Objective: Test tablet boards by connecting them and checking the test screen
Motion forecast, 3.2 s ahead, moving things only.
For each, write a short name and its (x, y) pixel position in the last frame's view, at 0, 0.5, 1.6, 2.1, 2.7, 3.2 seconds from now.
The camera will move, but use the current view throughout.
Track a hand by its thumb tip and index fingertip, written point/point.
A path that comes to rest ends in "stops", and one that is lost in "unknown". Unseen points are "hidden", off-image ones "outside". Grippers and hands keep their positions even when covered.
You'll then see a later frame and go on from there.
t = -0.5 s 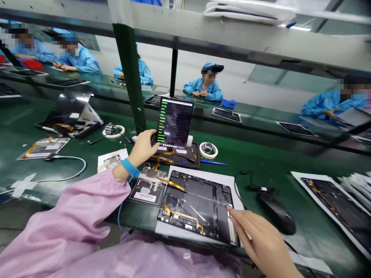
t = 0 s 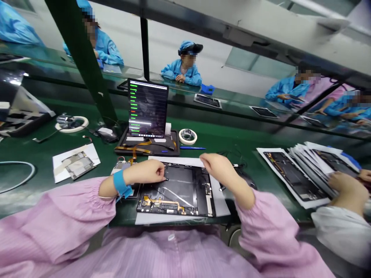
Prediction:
blue pen-shaped tool: (193, 148) (230, 171) (196, 153) (191, 151) stops
left hand: (165, 178)/(160, 179) (162, 179)/(161, 182) (164, 174)/(161, 177) (120, 186)/(121, 175) (60, 208)/(67, 196) unknown
right hand: (202, 160)/(201, 162) (214, 166)/(216, 167) (206, 156)/(204, 154) (188, 136)/(185, 131) (153, 166)/(157, 152) (82, 235)/(92, 216)

